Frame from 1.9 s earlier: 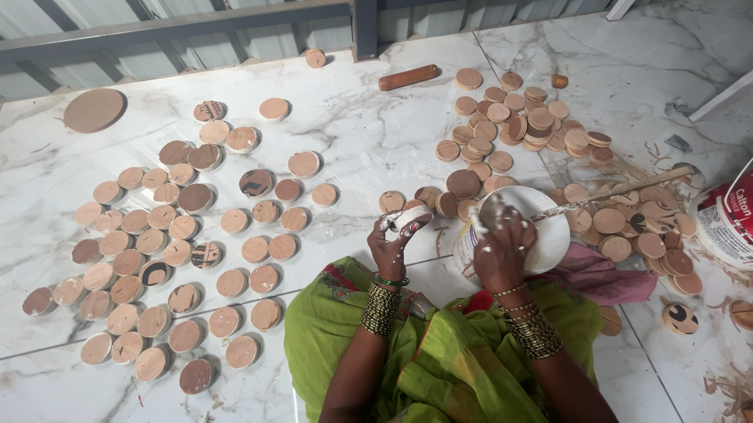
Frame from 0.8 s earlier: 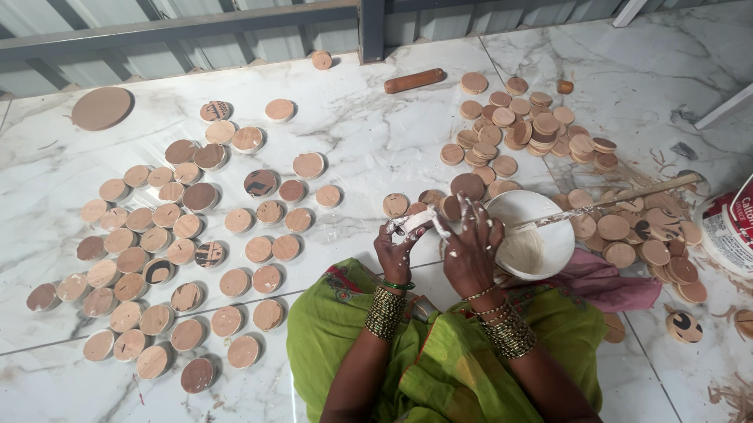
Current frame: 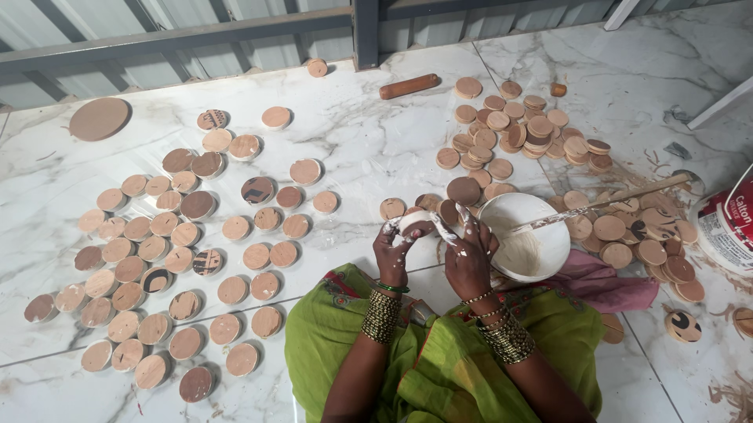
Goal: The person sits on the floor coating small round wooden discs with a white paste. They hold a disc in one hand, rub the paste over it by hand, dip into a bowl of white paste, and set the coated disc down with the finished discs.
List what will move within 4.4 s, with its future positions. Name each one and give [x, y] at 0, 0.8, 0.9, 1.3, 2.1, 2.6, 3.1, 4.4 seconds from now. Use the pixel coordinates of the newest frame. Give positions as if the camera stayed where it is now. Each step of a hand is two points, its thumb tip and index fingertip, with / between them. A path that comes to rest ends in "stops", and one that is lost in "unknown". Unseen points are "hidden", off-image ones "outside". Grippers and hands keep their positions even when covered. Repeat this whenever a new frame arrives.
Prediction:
small dark brown wooden disc: [416, 223] [413, 223] [412, 223] [417, 226] [412, 223] [303, 228] [287, 227] [344, 163]
left hand: [420, 234]/[411, 218] [419, 232]/[407, 225] [418, 233]/[407, 225] [421, 235]/[409, 225] [416, 230]/[404, 216] [309, 228]/[297, 221] [287, 227]/[275, 218] [299, 209]/[293, 213]
right hand: [449, 247]/[443, 229] [448, 243]/[431, 215] [444, 247]/[423, 219] [456, 241]/[438, 213] [453, 241]/[457, 230] [501, 223]/[515, 214] [439, 218]/[448, 206] [353, 161]/[364, 168]

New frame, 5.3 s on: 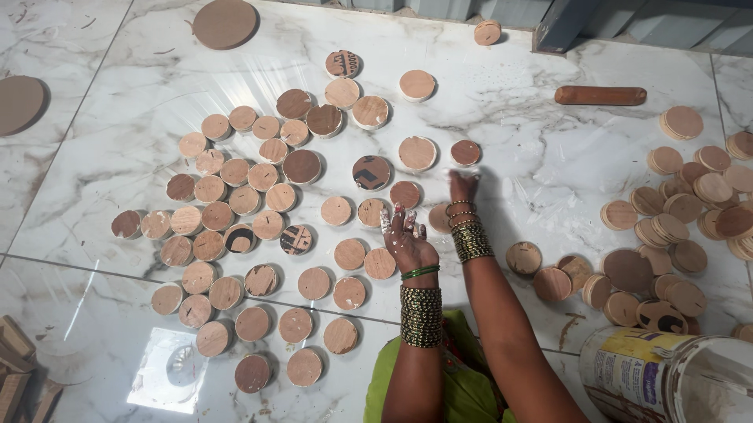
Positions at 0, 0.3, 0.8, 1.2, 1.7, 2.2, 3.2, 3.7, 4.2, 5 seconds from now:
small light tan wooden disc: [524, 257] [524, 257] [520, 255] [540, 251] [513, 269] [542, 296] [569, 311] [580, 326] [584, 333] [572, 320]
left hand: [397, 213]/[385, 206] [397, 211]/[384, 204] [401, 201]/[386, 190] [474, 206]/[471, 190] [466, 250]/[463, 242] [481, 280]/[479, 272] [510, 301]/[507, 282] [525, 305]/[520, 285] [536, 305]/[533, 284] [532, 294]/[528, 276]
right hand: [446, 154]/[456, 162] [478, 178]/[509, 163] [491, 256]/[533, 214] [500, 236]/[557, 202] [627, 292]/[656, 265] [563, 307]/[561, 317] [605, 332]/[600, 332] [659, 341]/[647, 327] [597, 337]/[585, 319] [546, 316]/[544, 301]

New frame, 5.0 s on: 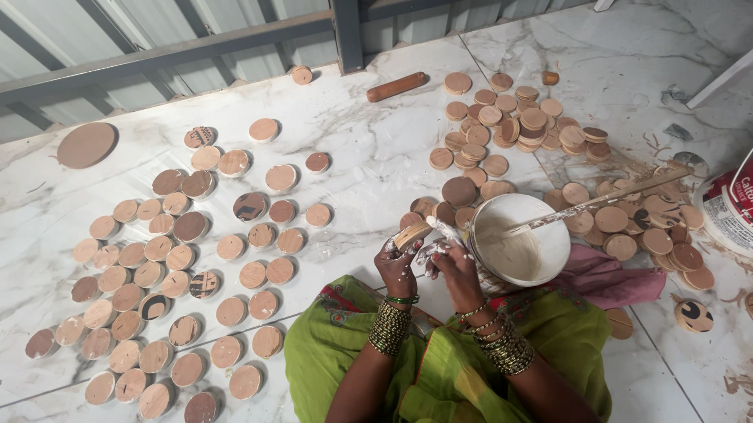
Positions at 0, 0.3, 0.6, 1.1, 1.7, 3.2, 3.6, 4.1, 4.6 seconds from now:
right hand: [435, 255]/[431, 245] [421, 266]/[425, 254] [412, 277]/[414, 270] [429, 263]/[424, 253] [428, 262]/[430, 246] [412, 274]/[423, 269] [431, 249]/[442, 245] [439, 246]/[444, 239] [436, 259]/[427, 237]

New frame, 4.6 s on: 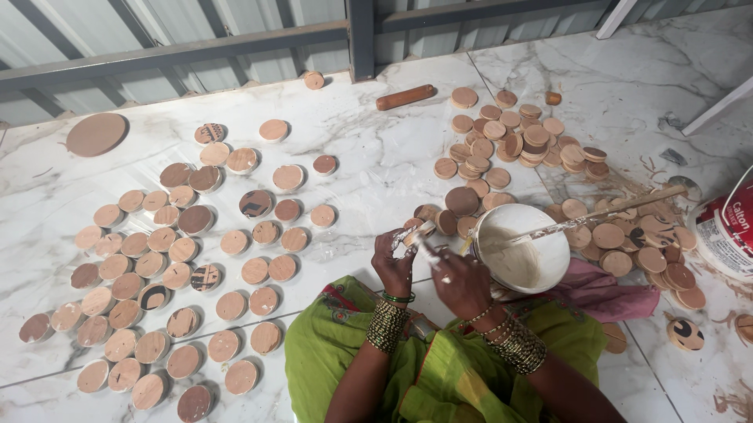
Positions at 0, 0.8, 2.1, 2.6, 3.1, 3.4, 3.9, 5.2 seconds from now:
small light tan wooden disc: [420, 231] [418, 233] [421, 232] [417, 233] [404, 245] [406, 252] [412, 252] [423, 251]
left hand: [415, 244]/[404, 231] [418, 242]/[407, 232] [412, 240]/[378, 214] [414, 241]/[378, 212] [406, 251]/[385, 224] [407, 258]/[389, 232] [412, 260]/[395, 237] [419, 252]/[418, 244]
right hand: [436, 266]/[428, 244] [440, 241]/[446, 234] [427, 270]/[425, 263] [435, 266]/[424, 243] [486, 246]/[486, 240] [457, 263]/[464, 268] [469, 291]/[467, 293] [503, 237]/[494, 228]

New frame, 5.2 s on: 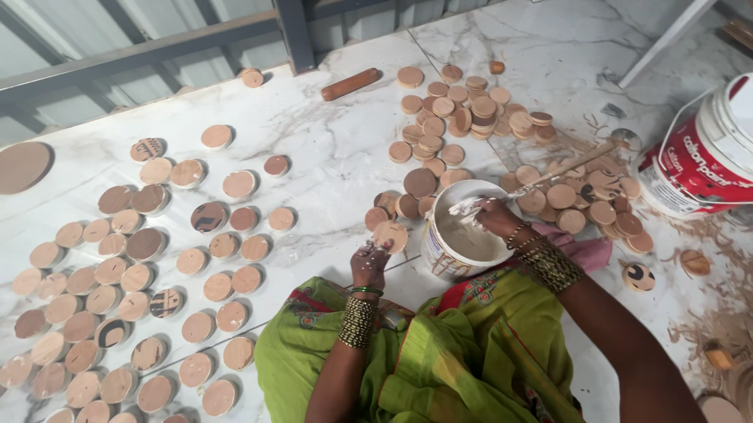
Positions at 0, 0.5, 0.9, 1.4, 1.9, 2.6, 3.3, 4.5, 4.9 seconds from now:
small light tan wooden disc: [391, 237] [393, 228] [390, 227] [387, 228] [388, 228] [385, 227] [385, 227] [386, 222] [391, 226]
left hand: [387, 240]/[385, 232] [395, 239]/[384, 227] [393, 235]/[372, 221] [393, 237]/[356, 213] [395, 236]/[355, 210] [393, 233]/[345, 209] [392, 233]/[343, 211] [392, 232]/[342, 209] [395, 232]/[348, 208]
right hand: [466, 212]/[456, 204] [438, 236]/[435, 230] [417, 240]/[414, 224] [401, 263]/[401, 250] [409, 251]/[407, 232] [409, 255]/[406, 251] [407, 258]/[405, 242] [409, 248]/[405, 235] [412, 234]/[418, 212]

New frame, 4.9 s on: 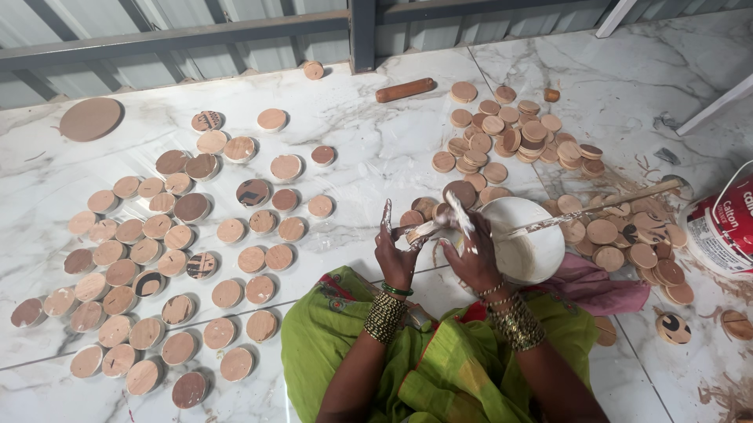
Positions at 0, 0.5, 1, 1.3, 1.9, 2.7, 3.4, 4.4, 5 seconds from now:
right hand: [443, 243]/[453, 222] [443, 237]/[457, 213] [431, 256]/[433, 248] [428, 265]/[430, 259] [439, 260]/[440, 252] [451, 255]/[448, 243] [448, 252]/[419, 237] [443, 249]/[435, 229] [456, 247]/[435, 224]

